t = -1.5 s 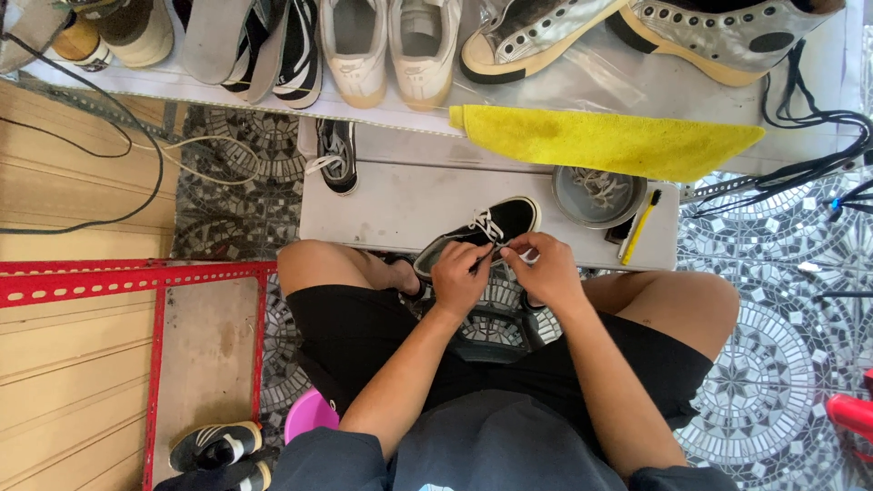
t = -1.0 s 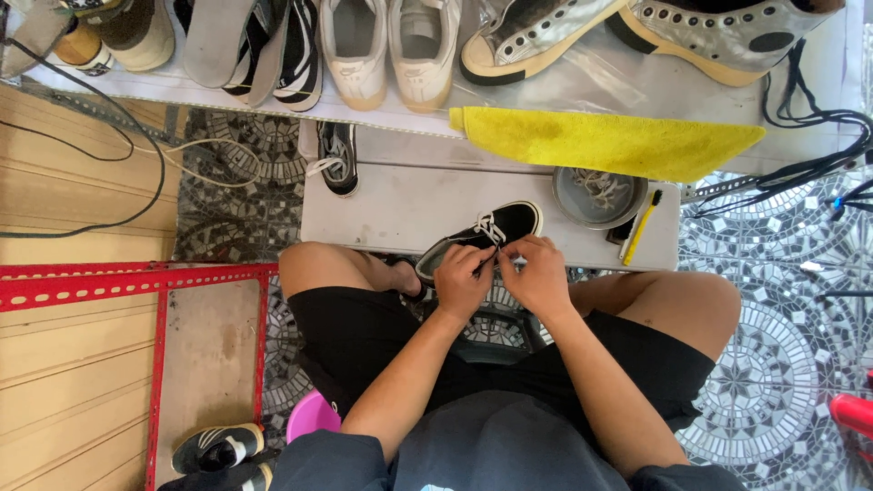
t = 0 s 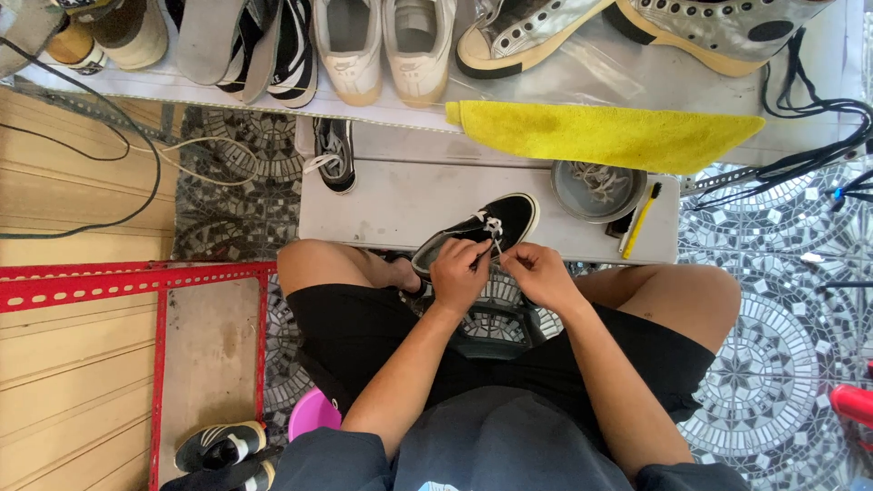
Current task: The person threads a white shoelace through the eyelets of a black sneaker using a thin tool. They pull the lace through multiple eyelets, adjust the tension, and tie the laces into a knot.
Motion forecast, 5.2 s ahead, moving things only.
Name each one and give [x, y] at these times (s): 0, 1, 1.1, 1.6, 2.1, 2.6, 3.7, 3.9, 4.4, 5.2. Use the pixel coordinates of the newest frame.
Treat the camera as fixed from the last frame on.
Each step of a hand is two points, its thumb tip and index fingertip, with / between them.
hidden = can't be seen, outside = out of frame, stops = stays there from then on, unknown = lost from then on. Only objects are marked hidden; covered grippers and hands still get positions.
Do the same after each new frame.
black low-top sneaker: [480, 232] [481, 230] [480, 230] [487, 236] [488, 233] [486, 232] [503, 232] [507, 233] [509, 234] [495, 217]
white shoelace: [494, 230] [494, 230] [493, 232] [502, 238] [502, 231] [498, 229] [506, 218] [507, 218] [509, 217] [487, 195]
left hand: [487, 245]/[491, 242] [488, 246]/[493, 241] [485, 244]/[490, 240] [495, 251]/[499, 249] [496, 252]/[503, 250] [495, 245]/[497, 243] [493, 218]/[482, 216] [491, 221]/[484, 228] [471, 227]/[470, 238] [390, 172]/[399, 185]
right hand: [507, 254]/[498, 263] [509, 253]/[506, 261] [507, 261]/[506, 268] [513, 273]/[512, 280] [512, 248]/[507, 250] [519, 245]/[510, 262] [506, 244]/[524, 247] [518, 241]/[529, 242] [522, 238]/[531, 241] [544, 197]/[543, 209]

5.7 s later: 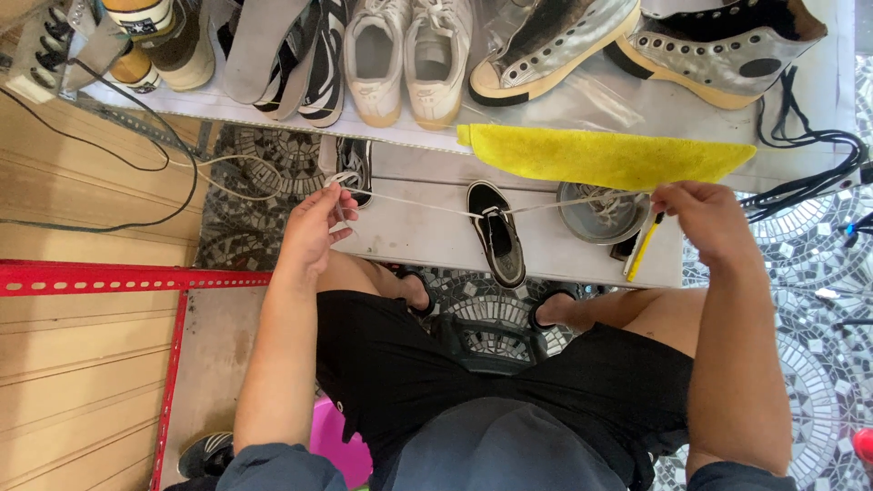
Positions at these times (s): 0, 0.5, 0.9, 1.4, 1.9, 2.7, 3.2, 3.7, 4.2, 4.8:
white shoelace: [491, 213] [497, 214] [497, 213] [504, 215] [509, 212] [500, 213] [498, 215] [494, 220] [497, 218] [489, 215]
left hand: [336, 184]/[346, 196] [344, 153]/[354, 159] [482, 255]/[466, 258] [488, 240]/[474, 251] [352, 180]/[351, 213] [315, 186]/[317, 215] [320, 206]/[319, 241] [201, 193]/[214, 214] [477, 248]/[465, 243] [495, 258]/[499, 245]
right hand: [659, 191]/[651, 199] [682, 191]/[671, 199] [661, 204]/[651, 225] [709, 229]/[692, 251] [746, 209]/[730, 229] [752, 196]/[742, 210] [767, 203]/[755, 223] unknown

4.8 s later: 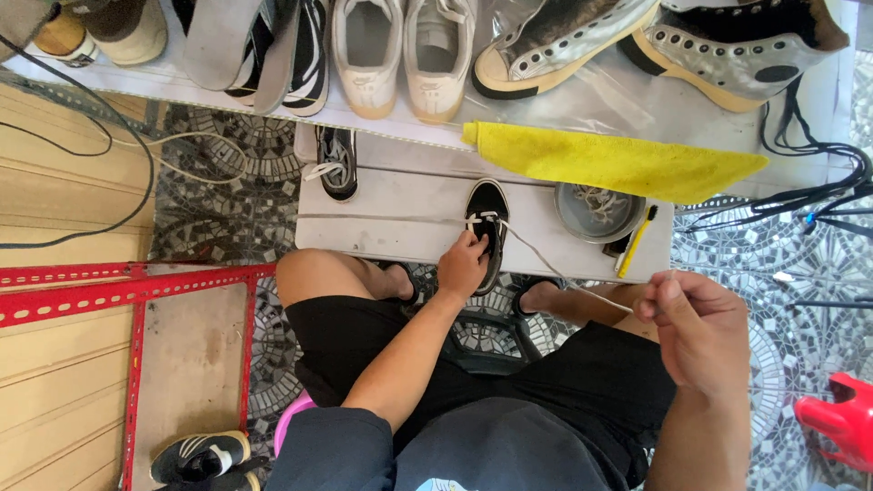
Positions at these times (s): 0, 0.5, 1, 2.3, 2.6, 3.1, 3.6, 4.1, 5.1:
black low-top sneaker: [486, 235] [485, 235] [484, 236] [590, 331] [591, 332] [581, 320] [508, 263] [481, 246] [482, 247]
white shoelace: [492, 220] [496, 222] [504, 229] [603, 303] [591, 299] [571, 290] [503, 242] [478, 228] [478, 227]
left hand: [485, 252]/[489, 238] [485, 252]/[476, 232] [478, 228]/[475, 221] [555, 308]/[560, 295] [555, 311]/[561, 298] [553, 307]/[559, 292] [495, 256]/[491, 243] [463, 229]/[469, 228] [462, 226]/[465, 229]
right hand: [667, 285]/[658, 279] [672, 284]/[665, 277] [657, 297]/[646, 292] [582, 339]/[582, 334] [587, 323]/[591, 325] [572, 313]/[570, 309] [506, 250]/[502, 249] [484, 231]/[483, 231] [480, 229]/[481, 228]

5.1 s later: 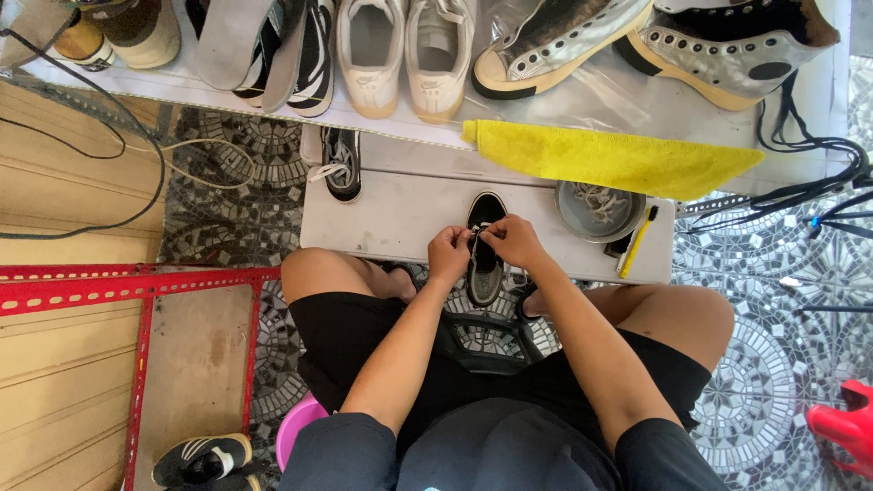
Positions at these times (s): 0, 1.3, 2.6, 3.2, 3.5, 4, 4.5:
black low-top sneaker: [486, 250] [489, 249] [498, 236] [498, 235] [496, 237] [497, 237] [489, 248]
white shoelace: [482, 230] [486, 231] [495, 217] [496, 216] [491, 217] [490, 220] [484, 234]
left hand: [465, 230]/[469, 233] [471, 229]/[472, 236] [471, 238]/[474, 243] [478, 236]/[479, 245] [477, 232]/[477, 243] [478, 241]/[477, 250] [470, 244]/[475, 252]
right hand: [483, 232]/[484, 232] [490, 226]/[500, 240] [545, 191]/[543, 184] [539, 180]/[534, 175] [517, 196]/[508, 190] [520, 186]/[516, 180] [523, 185]/[520, 181]

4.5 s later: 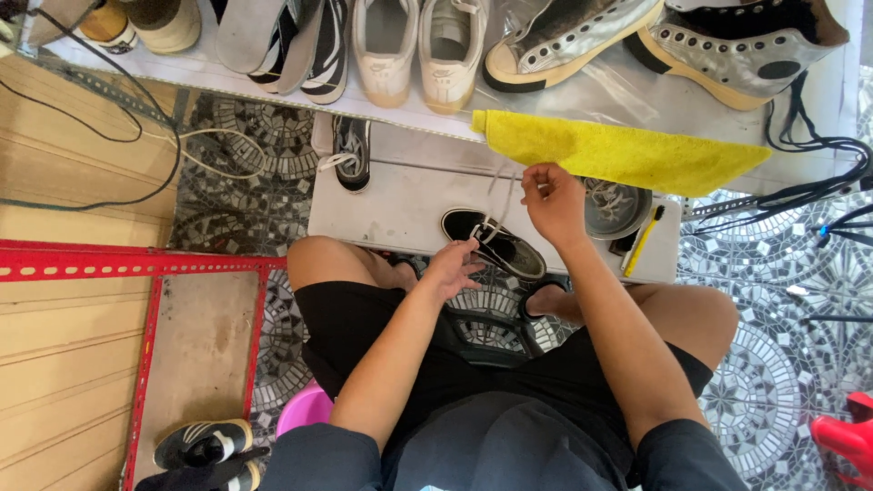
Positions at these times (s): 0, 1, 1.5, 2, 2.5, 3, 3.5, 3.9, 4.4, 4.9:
black low-top sneaker: [494, 244] [515, 242] [516, 244] [517, 243] [515, 243] [518, 241] [521, 242] [522, 241] [515, 247] [513, 248]
white shoelace: [490, 229] [507, 229] stops
left hand: [475, 240]/[480, 248] [442, 265]/[438, 271] [419, 284]/[409, 295] [483, 257]/[476, 253] [501, 241]/[494, 246] [451, 259]/[445, 268] [456, 288]/[443, 288] [512, 245]/[497, 240] [518, 237]/[513, 236] [510, 229]/[508, 233]
right hand: [530, 181]/[527, 177] [537, 245]/[536, 237] [532, 245]/[538, 236] [528, 242]/[549, 221] [533, 242]/[541, 234] [535, 239]/[539, 236] [538, 240]/[542, 227] [531, 239]/[538, 224] [526, 251]/[525, 237] [525, 233]/[522, 224]

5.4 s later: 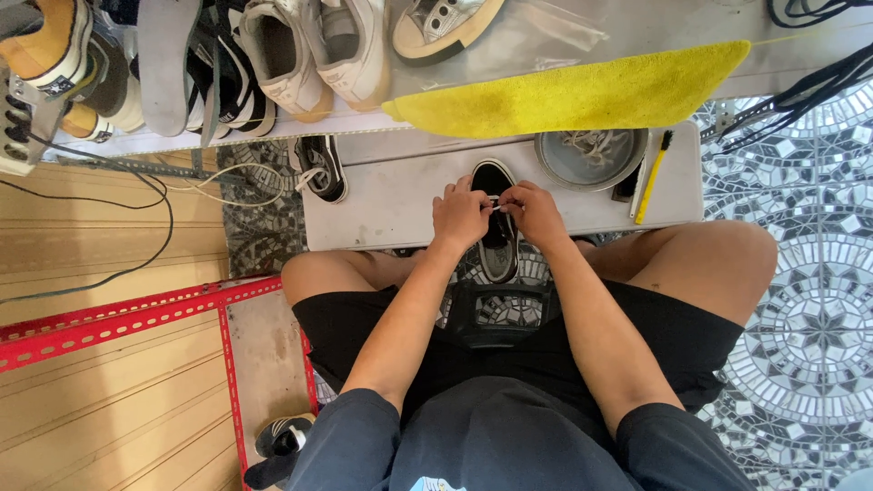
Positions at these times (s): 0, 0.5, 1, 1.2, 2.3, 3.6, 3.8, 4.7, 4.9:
white shoelace: [494, 203] [488, 206] [484, 216] [480, 218] [484, 218] [514, 222] [502, 220] [484, 230] [475, 237]
left hand: [491, 209]/[488, 210] [498, 230]/[465, 211] [468, 231]/[464, 227] [470, 228]/[467, 226] [464, 222]/[462, 221] [466, 221]/[464, 209] [476, 225]/[472, 209] stops
right hand: [502, 203]/[502, 201] [497, 204]/[498, 201] [498, 223]/[501, 227] [487, 218]/[500, 236] [513, 222]/[523, 224] [610, 273]/[627, 268] [554, 244]/[561, 233] [529, 201]/[523, 205] [611, 169]/[601, 184]

